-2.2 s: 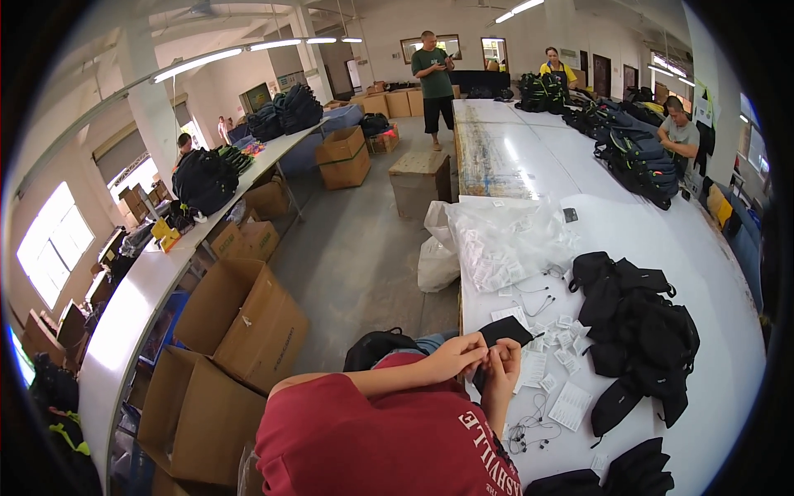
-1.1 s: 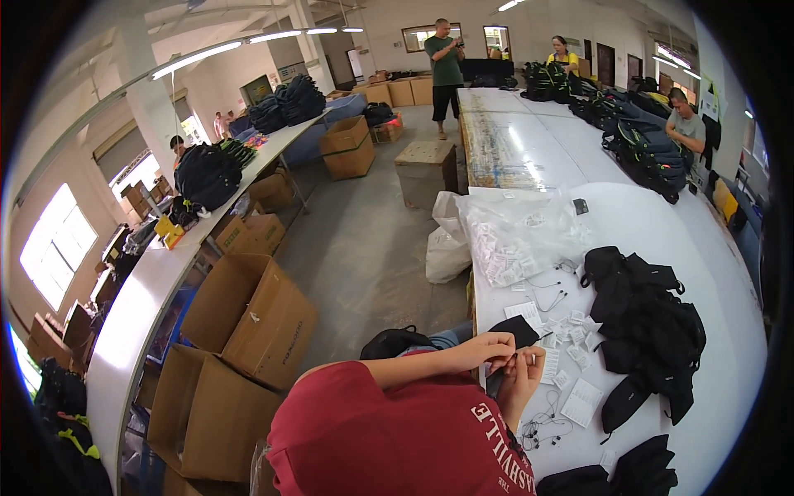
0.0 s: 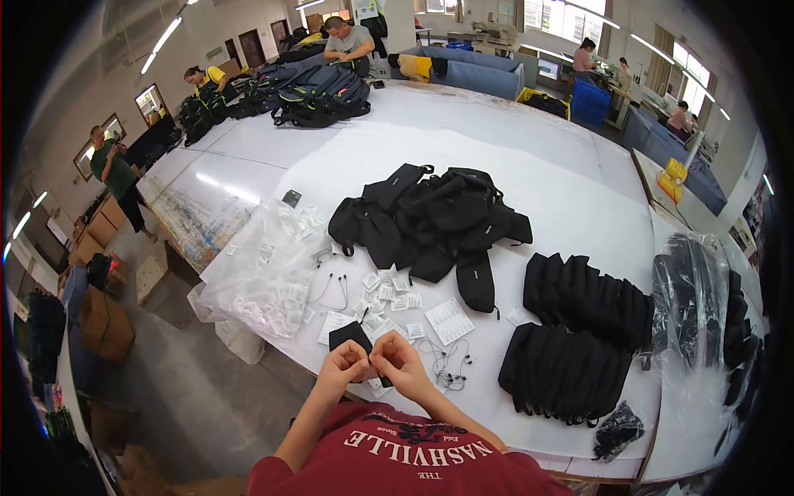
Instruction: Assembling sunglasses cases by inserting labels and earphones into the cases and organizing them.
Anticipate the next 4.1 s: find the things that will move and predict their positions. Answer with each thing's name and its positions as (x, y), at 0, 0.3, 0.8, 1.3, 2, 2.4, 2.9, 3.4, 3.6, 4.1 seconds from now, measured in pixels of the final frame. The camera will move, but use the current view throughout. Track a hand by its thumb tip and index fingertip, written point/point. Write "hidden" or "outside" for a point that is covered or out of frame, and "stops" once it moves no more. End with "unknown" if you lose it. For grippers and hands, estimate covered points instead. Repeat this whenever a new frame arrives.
black zippered pouch: (351, 340) (343, 339) (339, 354) (331, 396) (354, 412) (365, 421) (368, 426) (356, 390) (360, 386) (367, 387)
black and white hang tag cards: (378, 383) (359, 378) (343, 393) (345, 390) (353, 386) (380, 408) (395, 423) (428, 399) (442, 388) (474, 361)
left hand: (368, 359)/(363, 361) (352, 354)/(351, 355) (340, 373)/(341, 373) (343, 369)/(339, 360) (367, 391)/(379, 384) (358, 417)/(370, 411) (355, 423)/(364, 417) (341, 393)/(349, 378) (343, 392)/(351, 379) (348, 396)/(349, 386)
right hand: (372, 357)/(376, 352) (357, 358)/(363, 351) (341, 381)/(342, 370) (343, 370)/(346, 354) (365, 353)/(367, 339) (409, 378)/(412, 359) (411, 399)/(400, 386) (363, 421)/(369, 394) (374, 413)/(375, 402) (496, 393)/(476, 376)

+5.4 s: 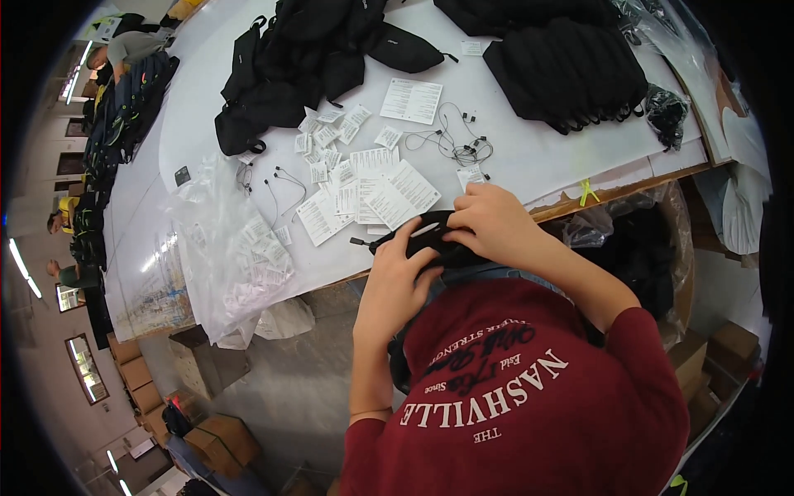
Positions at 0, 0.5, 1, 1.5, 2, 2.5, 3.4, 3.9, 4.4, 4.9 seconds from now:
black zippered pouch: (432, 242) (432, 261) (432, 194) (413, 176) (416, 174) (413, 177) (337, 217) (337, 223) (339, 241) (350, 233)
black and white hang tag cards: (426, 231) hidden hidden hidden (416, 181) (405, 187) hidden hidden hidden hidden
small white sachet: (330, 154) (324, 155) (337, 132) (380, 162) hidden hidden hidden hidden hidden hidden
left hand: (435, 273)/(433, 257) (340, 147)/(332, 141) (350, 135)/(337, 125) (386, 165)/(388, 151) (391, 177)/(390, 166) (388, 185)/(386, 186) (319, 225)/(335, 207) (312, 227)/(335, 202) (324, 259)/(327, 210) (344, 224)/(356, 225)
right hand: (452, 238)/(460, 229) (472, 269)/(467, 256) (477, 211)/(470, 201) (450, 190)/(444, 181) (446, 191)/(437, 182) (443, 191)/(426, 182) (431, 234)/(409, 228) (428, 255)/(414, 244) (420, 287)/(407, 262) (426, 279)/(412, 245)

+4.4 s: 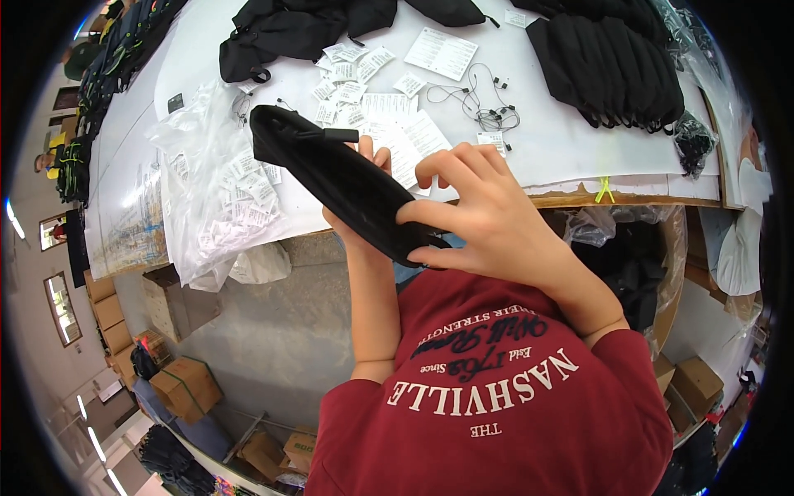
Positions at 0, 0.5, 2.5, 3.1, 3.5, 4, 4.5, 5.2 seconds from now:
black zippered pouch: (342, 182) (356, 175) (333, 164) (340, 157) (407, 164) (425, 170) (441, 197) (421, 202)
left hand: (320, 200)/(334, 145) (351, 164)/(363, 167) (308, 164)/(332, 151) (299, 171)/(324, 137) (398, 159)/(399, 137) (417, 157)/(415, 141) (428, 177)/(436, 147) (393, 147)/(417, 152)
right hand: (426, 250)/(418, 219) (433, 242)/(425, 201) (446, 225)/(454, 212) (468, 174)/(470, 173) (434, 114)/(435, 86) (471, 81)/(474, 74) (456, 106)/(460, 103) (434, 147)/(435, 142)

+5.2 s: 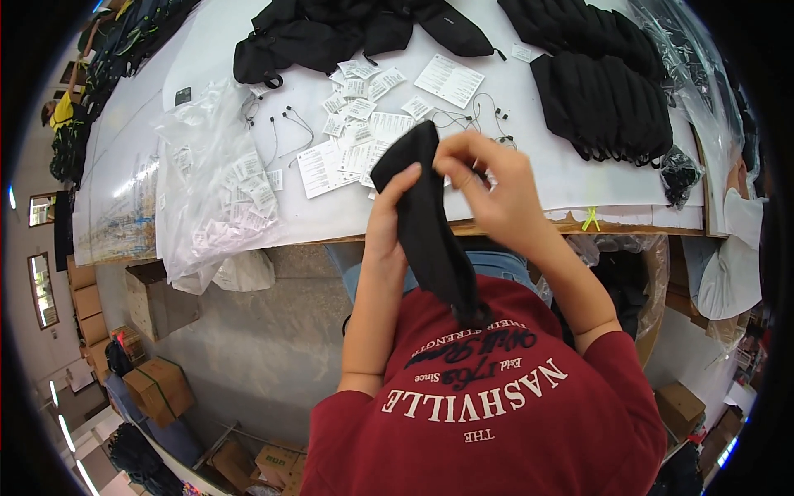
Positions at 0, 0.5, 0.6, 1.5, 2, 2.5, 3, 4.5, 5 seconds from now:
black zippered pouch: (424, 217) (381, 201) (379, 204) (402, 179) (434, 186) (559, 102) (659, 131) (671, 121) (671, 121)
black and white hang tag cards: (425, 165) (425, 165) (425, 165) (425, 165) (425, 165) (425, 165) (425, 165) (399, 171) (383, 168)
black tag string: hidden hidden hidden hidden hidden hidden (501, 119) (479, 113) (486, 109)
left hand: (400, 163)/(423, 170) (362, 149)/(373, 167) (361, 150)/(371, 165) (340, 165)/(367, 147) (390, 207)/(365, 166) (388, 192)/(392, 168) (411, 222)/(421, 217) (390, 176)/(355, 175) (377, 175)/(354, 176)
right hand: (444, 166)/(445, 161) (429, 272)/(429, 266) (430, 278)/(430, 272) (444, 240)/(419, 221) (493, 198)/(483, 153) (600, 134)/(604, 114) (664, 156)/(666, 133) (481, 106)/(486, 105) (483, 91)/(486, 88)

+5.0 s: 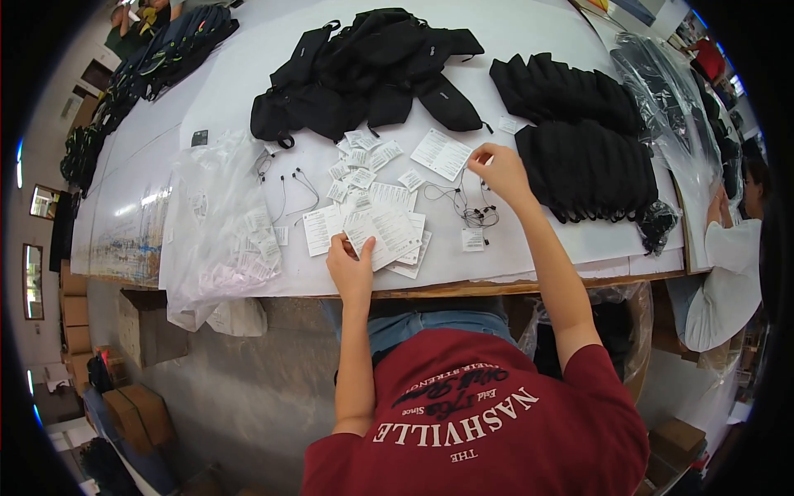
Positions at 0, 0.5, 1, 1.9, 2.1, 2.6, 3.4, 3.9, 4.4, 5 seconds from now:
black and white hang tag cards: (378, 234) (392, 249) (396, 261) (395, 258) (394, 260) (408, 258) (410, 267) (421, 296) (433, 270) (409, 270)
black tag string: (473, 181) (461, 192) (472, 189) (516, 192) (515, 178) (469, 248) (434, 249) (435, 273) (441, 238) (423, 258)
black zippered pouch: (269, 117) (269, 117) (269, 117) (269, 117) (269, 117) (269, 117) (269, 117) (269, 117) (269, 117) (296, 163)
left hand: (373, 240)/(352, 240) (379, 248)/(376, 232) (384, 250)/(384, 232) (412, 259)/(407, 237) (409, 260)/(404, 238) (425, 256)/(424, 243) (424, 264)/(424, 250) (425, 271)/(426, 271) (396, 186)/(390, 184) (328, 174)/(323, 167)
right hand: (471, 164)/(474, 161) (460, 184)/(469, 184) (474, 180)/(478, 182) (539, 188)/(543, 184) (545, 184)/(551, 185) (488, 224)/(484, 232) (441, 251)/(445, 247) (440, 276)/(443, 270) (451, 242)/(448, 251) (427, 265)/(425, 269)

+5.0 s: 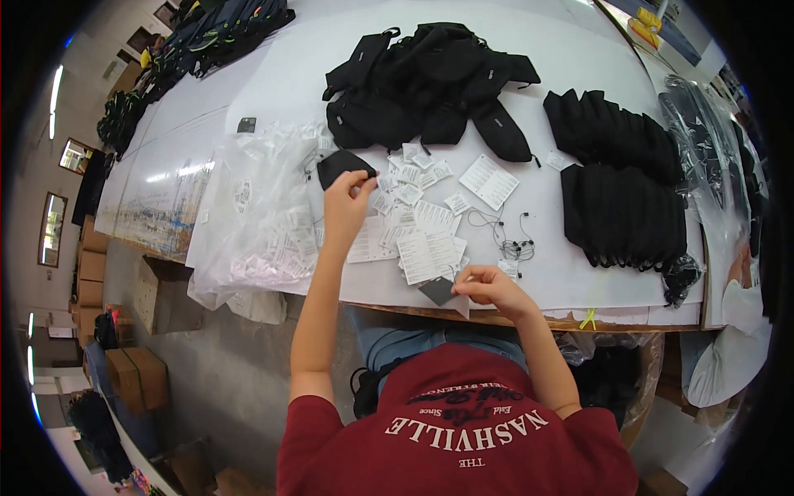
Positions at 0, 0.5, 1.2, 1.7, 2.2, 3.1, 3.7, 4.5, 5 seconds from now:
black and white hang tag cards: (442, 293) (408, 294) (422, 312) (431, 304) (436, 317) (451, 299) (448, 295) (479, 318) (512, 263)
black tag string: (457, 283) (412, 278) (420, 299) (433, 302) (435, 308) hidden hidden hidden hidden
black zippered pouch: (344, 171) (374, 260) (383, 285) (390, 281) (394, 280) (389, 278) (389, 273) (422, 297) (395, 272)
left hand: (373, 185)/(369, 178) (399, 285)/(405, 271) (387, 302)/(389, 300) (424, 305)/(422, 303) (433, 312)/(430, 311) (362, 286)/(369, 275) (371, 279)/(375, 271) (411, 328)/(419, 307) (377, 297)/(376, 287)
right hand: (459, 290)/(456, 293) (419, 286)/(421, 282) (446, 296)/(448, 289) (443, 302)/(441, 291) (442, 305)/(438, 296) (479, 313)/(474, 309) (478, 307)/(473, 300) (461, 303)/(452, 256) (509, 270)/(507, 264)

